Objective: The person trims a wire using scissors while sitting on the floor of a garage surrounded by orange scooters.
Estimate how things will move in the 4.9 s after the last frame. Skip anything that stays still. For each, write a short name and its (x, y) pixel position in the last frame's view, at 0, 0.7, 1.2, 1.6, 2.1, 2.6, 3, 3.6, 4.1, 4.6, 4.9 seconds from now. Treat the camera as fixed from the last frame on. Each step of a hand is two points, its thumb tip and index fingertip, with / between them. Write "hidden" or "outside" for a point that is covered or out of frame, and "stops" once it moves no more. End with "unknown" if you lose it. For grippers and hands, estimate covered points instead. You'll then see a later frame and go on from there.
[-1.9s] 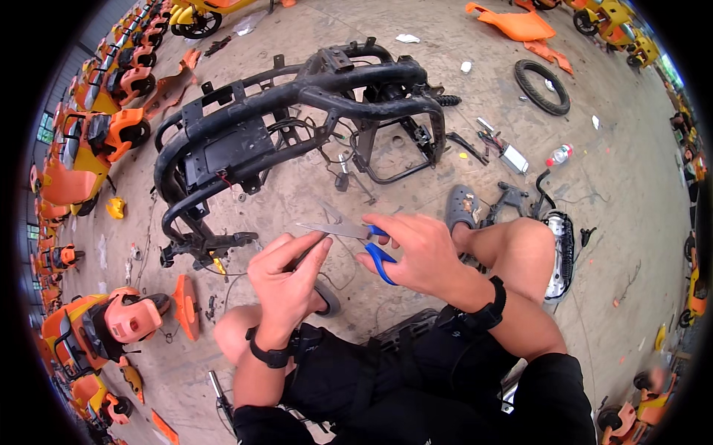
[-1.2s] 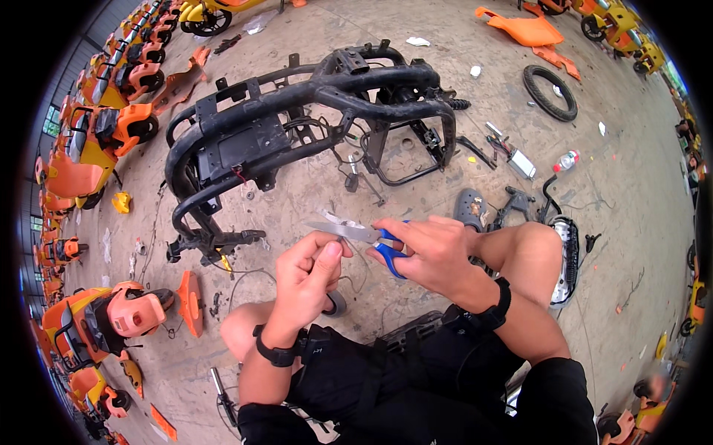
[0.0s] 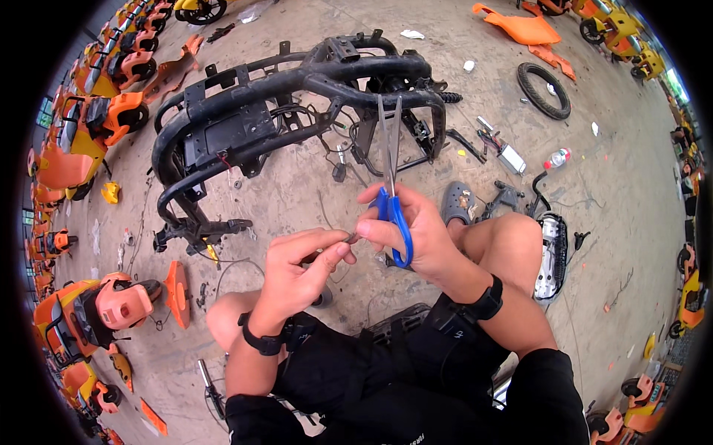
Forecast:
blue-handled scissors: (391, 184) (381, 187) (373, 199) (378, 192) (370, 201) (369, 205) (367, 202) (369, 201) (382, 192) (391, 212) (383, 222)
short dark wire: (332, 245) (336, 236) (338, 239) (339, 244) (343, 250) (343, 245) (345, 240) (341, 239) (341, 239) (344, 240) (331, 230)
left hand: (345, 247)/(351, 241) (338, 242)/(343, 222) (341, 243)/(344, 235) (341, 246)/(343, 239) (338, 252)/(342, 242) (336, 246)/(338, 243) (339, 244)/(342, 237) (338, 238)/(339, 234) (341, 236)/(342, 228) (339, 245)/(343, 238) (333, 236)/(335, 230)
right hand: (362, 230)/(359, 200) (356, 231)/(354, 204) (357, 240)/(353, 203) (358, 241)/(351, 205) (357, 248)/(349, 212) (354, 244)/(348, 209) (356, 242)/(351, 210) (352, 238)/(350, 207) (356, 236)/(357, 202) (377, 247)/(377, 200) (368, 263)/(378, 200)

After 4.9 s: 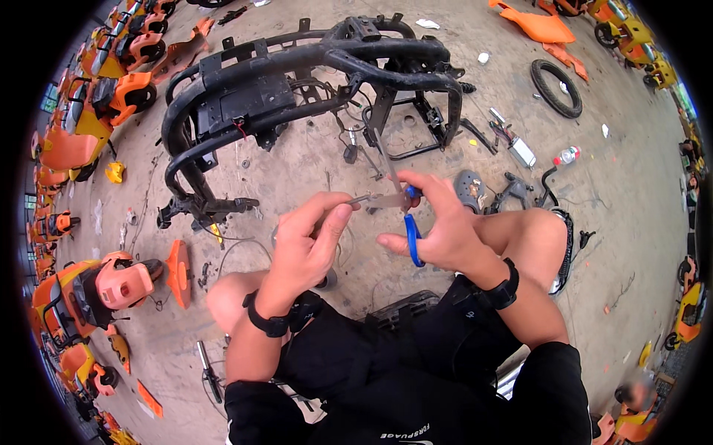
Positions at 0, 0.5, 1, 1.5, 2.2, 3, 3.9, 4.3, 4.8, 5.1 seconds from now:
blue-handled scissors: (401, 198) (418, 194) (420, 164) (446, 143) (441, 139) (436, 140) (434, 144) (435, 143) (433, 147) (425, 154)
short dark wire: (348, 202) (339, 188) (358, 199) (392, 206) (393, 210) (392, 218) (392, 221) (392, 218) (388, 208) (360, 200)
left hand: (349, 208)/(351, 203) (333, 199)/(339, 201) (348, 210)/(357, 210) (256, 153)/(298, 162) unknown
right hand: (383, 239)/(397, 176) (397, 219)/(404, 181) (394, 195)/(387, 176) (409, 169)/(408, 154) (410, 165)/(407, 152) (409, 165)/(406, 154) (408, 167)/(406, 158) (408, 168)/(406, 159) (398, 184)/(399, 163) (392, 212)/(407, 161)

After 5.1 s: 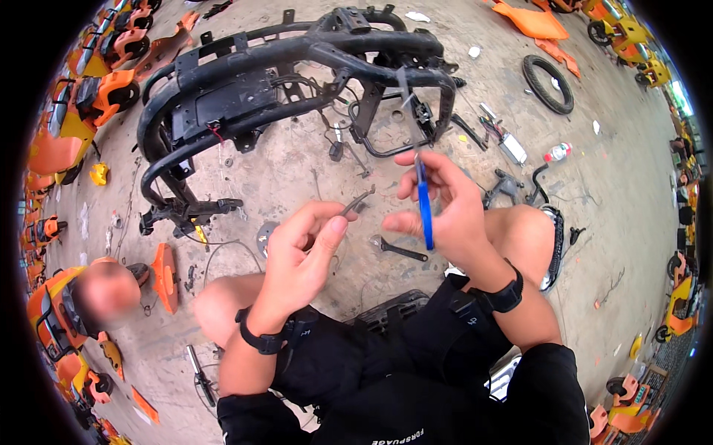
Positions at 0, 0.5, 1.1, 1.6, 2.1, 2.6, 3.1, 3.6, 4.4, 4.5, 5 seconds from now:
blue-handled scissors: (419, 158) (374, 219) (370, 218) (414, 167) (405, 168) (385, 175) (372, 173) (392, 175) (388, 182) (395, 178) (389, 183)
short dark wire: (348, 208) (329, 223) (330, 226) (352, 222) (351, 224) (345, 236) (336, 227) (338, 231) (339, 230) (342, 227) (319, 208)
left hand: (342, 220)/(346, 217) (319, 227)/(329, 232) (317, 224)/(334, 241) (333, 218)/(337, 255) (340, 222)/(347, 242) (347, 234)/(349, 238) (338, 228)/(339, 232) (333, 227)/(336, 231) (338, 227)/(337, 229) (337, 226)/(339, 226) (312, 214)/(315, 207)
right hand: (382, 222)/(399, 165) (373, 246)/(378, 182) (379, 238)/(381, 179) (381, 213)/(375, 173) (374, 221)/(370, 183) (362, 227)/(358, 189) (348, 222)/(347, 188) (362, 222)/(354, 186) (354, 228)/(355, 192) (358, 224)/(359, 186) (387, 221)/(394, 157)

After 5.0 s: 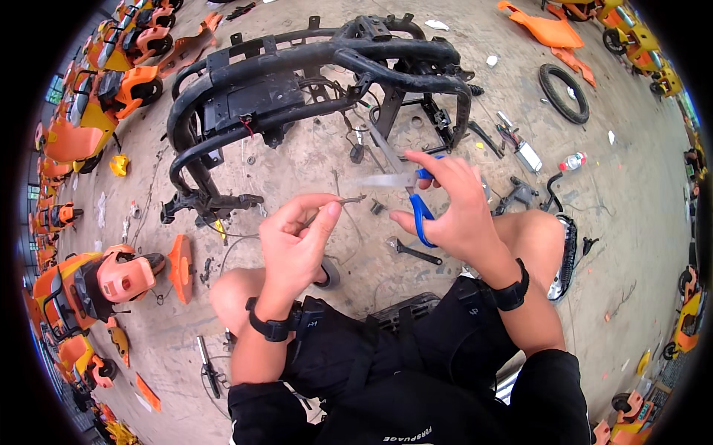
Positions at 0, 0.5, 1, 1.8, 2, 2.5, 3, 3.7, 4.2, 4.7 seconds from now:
blue-handled scissors: (405, 180) (387, 206) (385, 207) (384, 205) (384, 203) (385, 204) (386, 201) (404, 181) (398, 183) (401, 174)
short dark wire: (340, 201) (340, 203) (342, 203) (345, 204) (345, 199) (343, 203) (317, 188) (361, 221) (371, 227) (344, 211)
left hand: (333, 206)/(336, 200) (336, 210)/(335, 203) (335, 211)/(335, 204) (337, 211)/(336, 205) (338, 213)/(341, 201) (335, 213)/(338, 203) (320, 199)/(322, 182) (347, 222)/(350, 223) (367, 238)/(368, 216) (374, 217)/(349, 193)
right hand: (402, 216)/(411, 156) (400, 223)/(393, 173) (399, 226)/(395, 175) (400, 219)/(394, 174) (402, 216)/(395, 172) (404, 219)/(399, 176) (389, 229)/(392, 195) (384, 226)/(380, 191) (386, 225)/(372, 201) (390, 219)/(373, 188)

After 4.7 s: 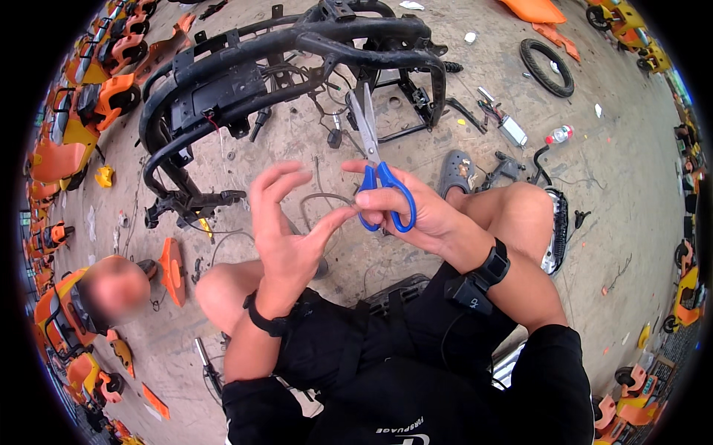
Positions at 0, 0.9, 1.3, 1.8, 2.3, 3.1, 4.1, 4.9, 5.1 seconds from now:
blue-handled scissors: (371, 154) (367, 165) (371, 160) (364, 176) (371, 158) (376, 160) (367, 187) (369, 150) (383, 156)
short dark wire: (315, 196) (328, 183) (328, 191) (331, 197) (334, 204) (324, 213) (334, 198) (332, 192) (346, 193)
left hand: (344, 199)/(316, 176) (340, 210)/(339, 203) (337, 207)/(336, 207) (338, 213)/(336, 211) (336, 215)/(330, 214) (340, 208)/(332, 201) (335, 204)/(345, 202) (330, 197)/(335, 203) (341, 196)/(345, 203)
right hand: (362, 200)/(345, 170) (350, 206)/(347, 167) (351, 209)/(349, 164) (352, 209)/(355, 163) (349, 200)/(356, 166) (352, 204)/(354, 162) (348, 208)/(359, 179) (347, 189)/(347, 168) (357, 189)/(358, 175)

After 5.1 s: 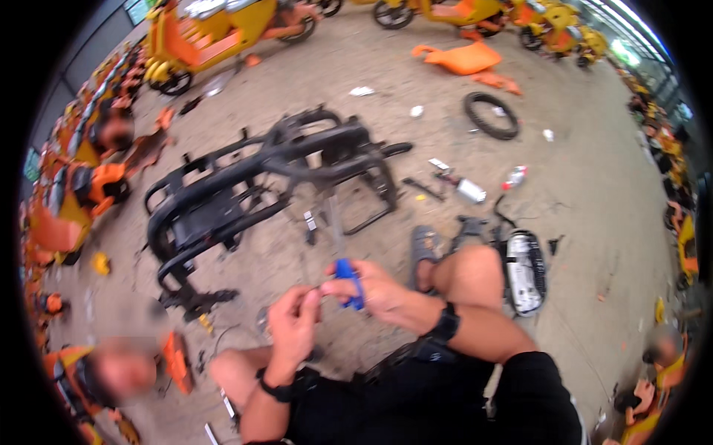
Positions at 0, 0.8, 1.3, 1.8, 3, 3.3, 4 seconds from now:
blue-handled scissors: (341, 256) (345, 252) (347, 279) (339, 288) (338, 282) stops
short dark wire: (317, 289) (321, 292) (307, 298) stops
left hand: (314, 292)/(319, 297) (320, 296)/(321, 295) (300, 300)/(307, 302) stops
right hand: (324, 286)/(325, 273) (325, 284)/(329, 267) (354, 287)/(340, 254) (350, 295)/(333, 261) (358, 288)/(338, 263) (351, 294)/(334, 263) (344, 294)/(334, 257)

